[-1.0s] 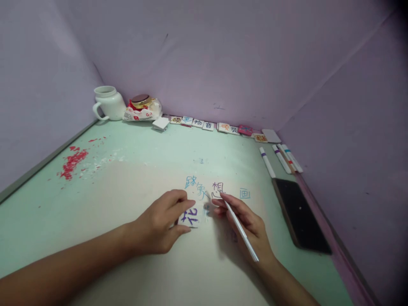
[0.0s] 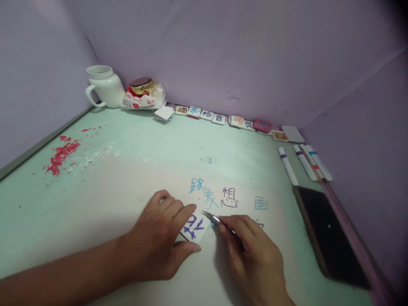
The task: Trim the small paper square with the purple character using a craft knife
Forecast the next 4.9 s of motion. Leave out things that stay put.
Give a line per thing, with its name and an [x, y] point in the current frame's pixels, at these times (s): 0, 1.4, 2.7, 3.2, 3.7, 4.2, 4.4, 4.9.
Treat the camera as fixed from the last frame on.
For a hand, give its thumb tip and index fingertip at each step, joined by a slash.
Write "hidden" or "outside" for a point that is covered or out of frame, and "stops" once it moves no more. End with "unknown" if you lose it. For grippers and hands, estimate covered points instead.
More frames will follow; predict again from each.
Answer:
silver craft knife: [227, 228] [232, 220] [225, 236] stops
left hand: [193, 241]/[196, 212] [192, 242]/[203, 213] stops
right hand: [225, 229]/[219, 222] [226, 219]/[226, 207] [230, 238]/[219, 228] [230, 235]/[220, 229] [229, 235]/[219, 230] [226, 234]/[219, 237] stops

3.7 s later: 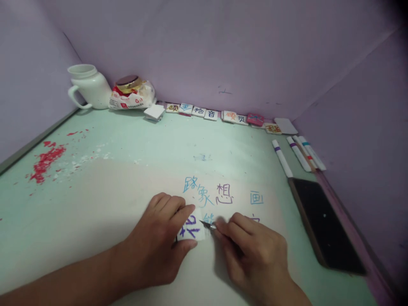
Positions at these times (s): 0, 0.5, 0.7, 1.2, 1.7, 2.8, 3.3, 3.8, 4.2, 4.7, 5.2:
small white square with purple 花 character: [190, 226] [190, 227] [190, 227] [190, 228] [190, 229] [191, 231] [190, 231] [191, 233] [192, 237] stops
silver craft knife: [221, 233] [221, 234] [220, 234] [221, 235] [221, 236] [219, 240] [219, 244] [221, 251] [221, 253] [220, 254] [228, 240]
left hand: [188, 234]/[198, 214] [187, 235]/[198, 214] [187, 235]/[198, 214] [188, 234]/[198, 214] [188, 237]/[199, 215] [189, 239]/[202, 215] [189, 241]/[202, 216] [190, 241]/[199, 219] [192, 242]/[197, 224] [193, 244]/[192, 232] [195, 242]/[195, 226]
right hand: [225, 232]/[215, 228] [221, 231]/[215, 235] [222, 233]/[215, 235] [223, 232]/[217, 238] [225, 236]/[218, 240] [231, 244]/[225, 249] [225, 245]/[222, 252] [227, 251]/[222, 258] [223, 250]/[219, 260] [221, 252]/[216, 262] [228, 236]/[228, 248]

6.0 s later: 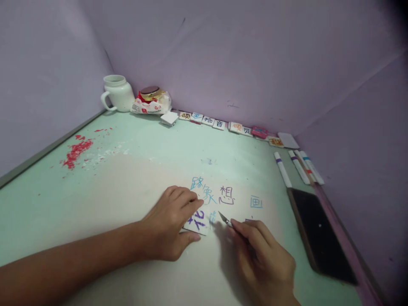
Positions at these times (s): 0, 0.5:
small white square with purple 花 character: [197, 220] [203, 234]
left hand: [197, 229]/[206, 206] [196, 248]/[211, 234]

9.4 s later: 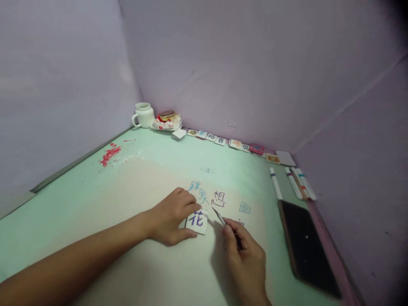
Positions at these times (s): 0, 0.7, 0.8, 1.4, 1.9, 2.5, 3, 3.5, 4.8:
silver craft knife: [227, 227] [228, 227] [228, 228] [226, 235] [226, 236] [213, 241] [212, 238] [212, 235] [213, 233]
left hand: [197, 234]/[203, 212] [194, 231]/[201, 213] [193, 230]/[201, 213] [191, 226]/[200, 210] [191, 226]/[199, 208] [187, 234]/[199, 209] [188, 232]/[200, 211] [187, 229]/[200, 211] [188, 228]/[201, 212]
right hand: [228, 226]/[223, 221] [227, 226]/[223, 224] [226, 226]/[224, 225] [225, 235]/[220, 229] [223, 237]/[218, 230] [213, 244]/[210, 235] [213, 236]/[209, 232] [212, 233]/[210, 235] [212, 226]/[212, 236]

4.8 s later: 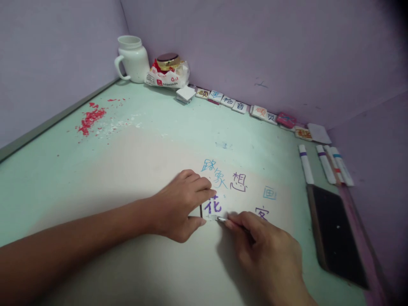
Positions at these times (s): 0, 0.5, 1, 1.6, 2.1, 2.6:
right hand: [234, 218]/[231, 225] [234, 219]/[231, 227] [242, 228]/[234, 226] [242, 225]/[240, 230] [239, 223]/[237, 230] [239, 221]/[238, 234]

